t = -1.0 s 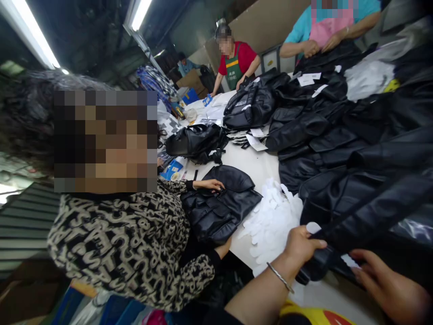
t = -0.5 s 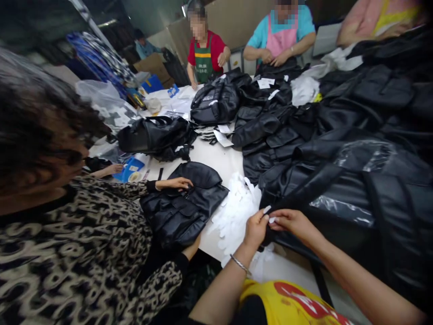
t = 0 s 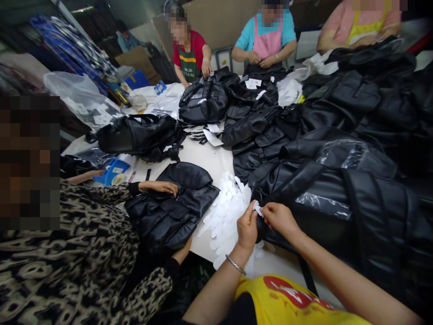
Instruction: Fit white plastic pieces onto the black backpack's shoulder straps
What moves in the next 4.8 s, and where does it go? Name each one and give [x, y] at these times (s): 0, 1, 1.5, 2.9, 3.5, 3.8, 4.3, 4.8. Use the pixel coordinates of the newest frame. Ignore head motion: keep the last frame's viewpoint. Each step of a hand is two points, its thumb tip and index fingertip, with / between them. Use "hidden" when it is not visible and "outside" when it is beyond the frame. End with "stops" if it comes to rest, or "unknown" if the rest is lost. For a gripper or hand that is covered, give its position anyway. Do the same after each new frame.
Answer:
black backpack: [332, 203] [292, 193] [327, 205] [330, 210] [331, 211] [330, 212] [332, 209] [332, 209]
left hand: [257, 213]/[255, 202] [251, 215]/[256, 208] [249, 204]/[252, 205] [255, 204]/[256, 206] [255, 207]/[255, 207] [255, 205]/[255, 208] [234, 234]/[234, 239] [235, 230]/[232, 231]
right hand: [262, 209]/[265, 218] [254, 207]/[255, 209] [256, 206]/[256, 202] [265, 211]/[264, 209] [265, 212]/[266, 211] [264, 212]/[263, 211] [261, 262]/[252, 252] [265, 266]/[259, 261]

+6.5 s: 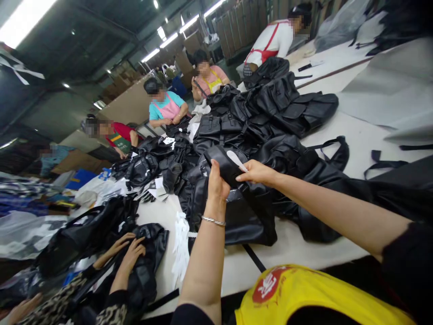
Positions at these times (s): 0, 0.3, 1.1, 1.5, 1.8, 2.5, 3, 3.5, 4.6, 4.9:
black backpack: [230, 200] [227, 203] [225, 210] [223, 212] [223, 209] [225, 211] [224, 214] [221, 209] hidden hidden
white plastic strap piece: [238, 162] [241, 165] [252, 191] [246, 192] [246, 193] [239, 195] [239, 187] [222, 186] hidden hidden
left hand: [215, 161]/[227, 159] [250, 193]/[251, 190] [234, 189]/[240, 186] [230, 194]/[239, 196] [231, 193]/[234, 193] [226, 193]/[224, 196] [234, 196]/[227, 188] [233, 193]/[227, 191] unknown
right hand: [237, 181]/[243, 180] [234, 177]/[241, 177] [248, 203]/[248, 203] [242, 203]/[244, 204] [244, 202]/[244, 203] [240, 205]/[244, 207] [238, 196]/[239, 198] [230, 189]/[232, 185] unknown

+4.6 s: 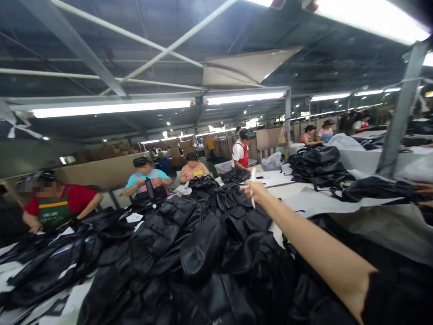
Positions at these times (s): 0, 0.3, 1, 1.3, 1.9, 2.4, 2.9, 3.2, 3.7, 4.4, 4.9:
white plastic strap piece: hidden hidden [198, 304] [204, 293] [222, 318] [224, 311] [219, 301] [199, 289] [194, 270] outside outside

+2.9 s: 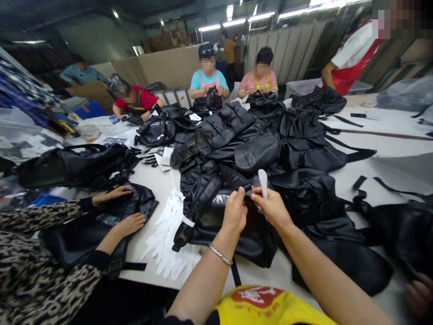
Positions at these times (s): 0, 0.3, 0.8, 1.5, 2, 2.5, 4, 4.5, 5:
black backpack: [225, 210] [227, 210] [231, 207] [227, 208] [229, 210] [232, 211] [245, 209] [244, 209] [238, 208]
white plastic strap piece: [264, 188] [252, 174] [249, 161] [279, 220] [294, 245] [297, 252] [285, 260] [287, 277] [253, 252]
left hand: [244, 188]/[249, 187] [250, 192]/[247, 184] [252, 200]/[252, 199] [255, 211]/[254, 209] [261, 220]/[260, 217] [256, 231]/[255, 234] [268, 241]/[266, 240] [256, 241]/[252, 239] [247, 244]/[238, 231]
right hand: [250, 194]/[251, 193] [246, 183]/[248, 190] [242, 172]/[247, 177] [267, 223]/[274, 228] [280, 248]/[289, 252] [283, 253]/[284, 253] [281, 269]/[279, 265] [282, 272]/[282, 276] [251, 248]/[251, 251]

